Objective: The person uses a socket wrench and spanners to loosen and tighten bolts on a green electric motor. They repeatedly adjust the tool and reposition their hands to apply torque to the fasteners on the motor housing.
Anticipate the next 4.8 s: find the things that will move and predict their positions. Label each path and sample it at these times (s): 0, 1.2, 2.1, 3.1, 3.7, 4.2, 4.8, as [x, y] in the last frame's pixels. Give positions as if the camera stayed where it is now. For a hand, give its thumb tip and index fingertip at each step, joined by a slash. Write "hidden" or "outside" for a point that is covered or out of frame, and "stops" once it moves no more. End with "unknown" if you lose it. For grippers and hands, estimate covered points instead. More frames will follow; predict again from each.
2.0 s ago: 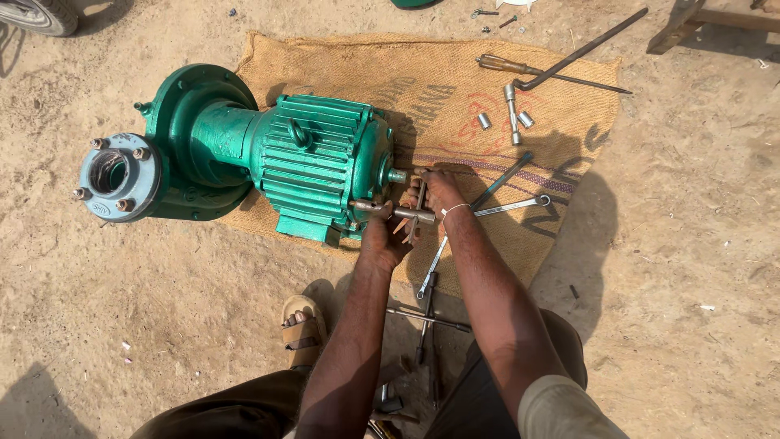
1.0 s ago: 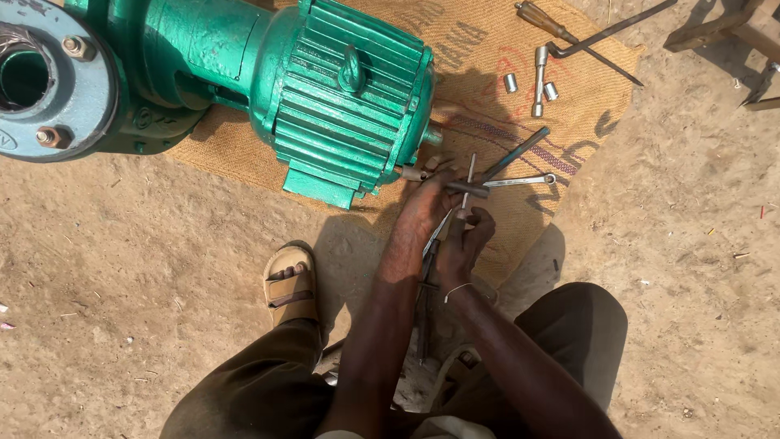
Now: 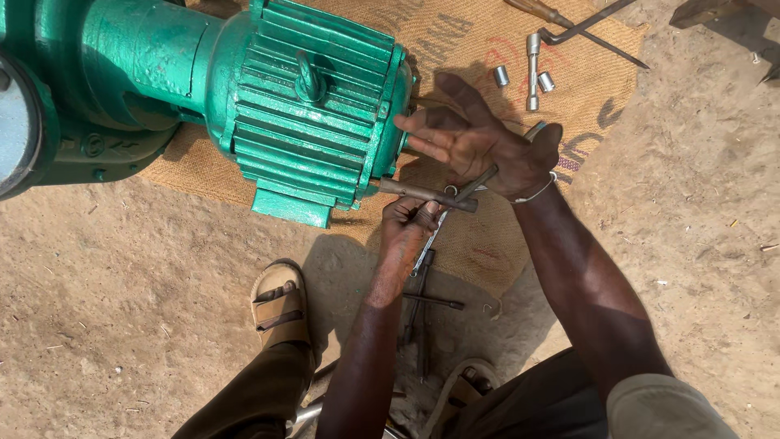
T-handle socket wrench with sliding bar: [429, 195] [424, 195] [433, 196] [437, 182] [434, 186] [434, 190] [483, 205]
green-headed bolt: [374, 183] [369, 180] [382, 183] [380, 180] [380, 182] [383, 180] [434, 180]
left hand: [435, 201]/[438, 203] [420, 192]/[420, 200] [452, 190]/[455, 203] [444, 175]/[450, 183] [448, 186]/[450, 192] [441, 187]/[447, 191] [457, 195]/[467, 191]
right hand: [567, 131]/[446, 84] [525, 144]/[454, 57] [572, 166]/[494, 82] [463, 163]/[450, 169] [536, 108]/[464, 103] [484, 147]/[434, 159] [509, 219]/[509, 212]

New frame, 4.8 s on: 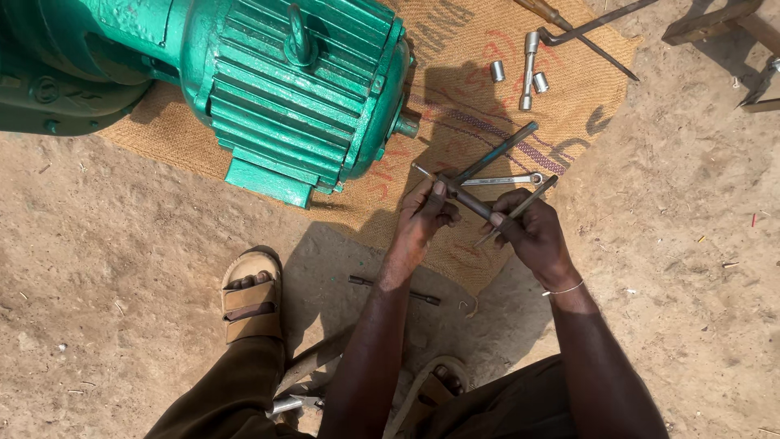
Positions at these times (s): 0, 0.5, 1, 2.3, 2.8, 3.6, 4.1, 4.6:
T-handle socket wrench with sliding bar: [469, 201] [508, 223] [531, 232] [527, 197] [506, 208] [389, 201] [412, 152] [402, 114]
green-headed bolt: [422, 171] [453, 186] [497, 199] [514, 139] [486, 155] [353, 159] [412, 49] [442, 33]
left hand: [444, 189]/[454, 185] [468, 189]/[489, 191] [508, 204]/[535, 206] [426, 164]/[487, 134] [425, 156]/[506, 144] [353, 192]/[395, 182] [331, 146]/[338, 120] [294, 102]/[295, 77]
right hand: [494, 217]/[494, 210] [533, 226]/[530, 225] [554, 228]/[533, 218] [536, 223]/[547, 215] [507, 229]/[516, 209] [400, 232]/[401, 201] [425, 170]/[424, 122] [379, 134]/[393, 90]

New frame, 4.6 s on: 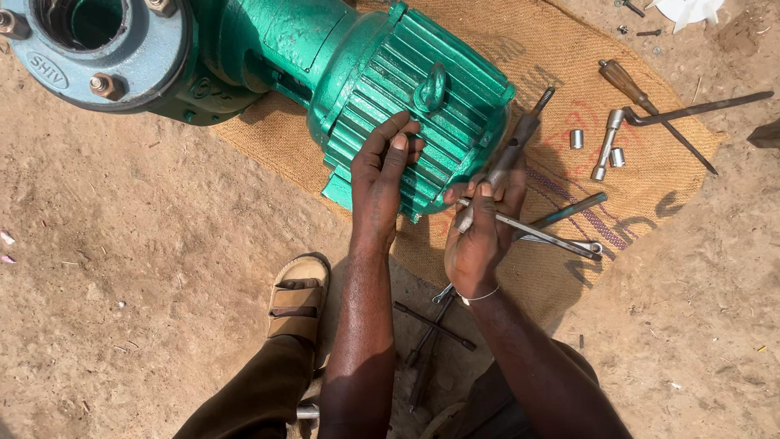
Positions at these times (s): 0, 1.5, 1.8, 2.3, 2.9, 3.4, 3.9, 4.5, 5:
T-handle socket wrench with sliding bar: [500, 168] [487, 213] [518, 249] [538, 271] [584, 249] [657, 269] [564, 204] [573, 192] [658, 254]
green-headed bolt: [544, 100] [451, 157] [497, 207] [484, 226] [480, 220] [672, 39] stops
left hand: [401, 137]/[403, 115] [467, 180]/[478, 161] [526, 237]/[532, 210] [503, 204]/[534, 242] [484, 215]/[497, 224] [574, 191]/[562, 152] [392, 57]/[385, 51] [560, 109]/outside [642, 274]/[675, 200]
right hand: [476, 182]/[493, 144] [491, 237]/[483, 202] [533, 261]/[521, 231] [529, 280]/[532, 260] [602, 255]/[581, 254] [673, 272]/[653, 264] [565, 220]/[555, 209] [579, 203]/[564, 189] [641, 267]/[636, 240]

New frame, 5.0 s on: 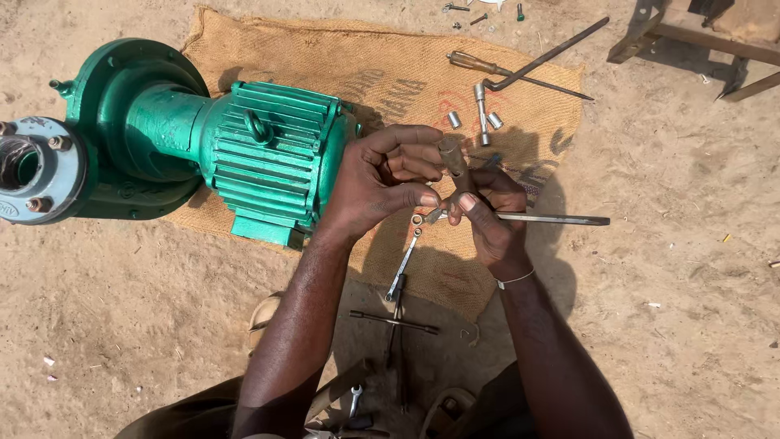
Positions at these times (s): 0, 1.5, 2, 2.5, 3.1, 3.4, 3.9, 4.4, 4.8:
T-handle socket wrench with sliding bar: [463, 180] [463, 173] [459, 180] [451, 182] [443, 184] [434, 185] [430, 185] [430, 186] [425, 191]
left hand: [441, 199]/[438, 135] [303, 231]/[287, 227] [315, 220]/[280, 217] [319, 225]/[291, 218] [320, 223]/[285, 216] [304, 231]/[293, 219] [313, 220]/[295, 219] [308, 225]/[288, 226] [312, 227]/[282, 230]
right hand: [466, 196]/[460, 178] [472, 172]/[464, 174] [460, 175]/[457, 172] [456, 181]/[451, 178] [450, 183]/[446, 185] [444, 189]/[443, 192] [440, 192]/[438, 192] [441, 192]/[438, 194] [436, 194]/[434, 200]

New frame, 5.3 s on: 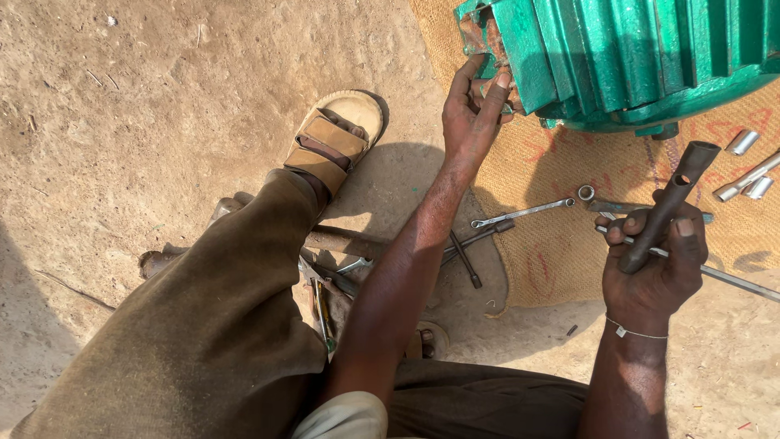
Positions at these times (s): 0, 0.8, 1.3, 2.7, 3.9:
T-handle socket wrench with sliding bar: [669, 207] [667, 206] [674, 207] [681, 221] [718, 160]
left hand: [501, 82]/[483, 58] [492, 84]/[488, 58] [498, 83]/[489, 59] [498, 80]/[488, 66] outside
right hand: [687, 229]/[659, 219] [684, 227]/[658, 216] [688, 232]/[663, 220] [697, 242]/[671, 226] [733, 179]/[724, 153]

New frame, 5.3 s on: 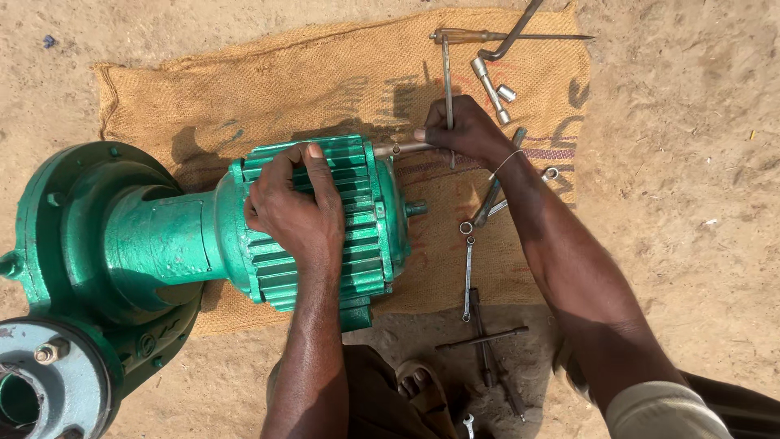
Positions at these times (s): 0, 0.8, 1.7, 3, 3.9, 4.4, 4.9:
T-handle socket wrench with sliding bar: [417, 146] [406, 151] [421, 145] [430, 150] [432, 151] [425, 156] [422, 153]
left hand: [317, 147]/[312, 150] [473, 38]/[449, 57] [480, 218]/[480, 220] [413, 158]/[402, 144] [417, 162]/[407, 141] [406, 167]/[398, 141] [403, 162]/[397, 141]
right hand: [421, 132]/[435, 138] [425, 108]/[429, 114] [428, 145]/[459, 98] [520, 185]/[464, 174] [476, 207]/[452, 205] [503, 238]/[453, 226] [497, 175]/[467, 201]

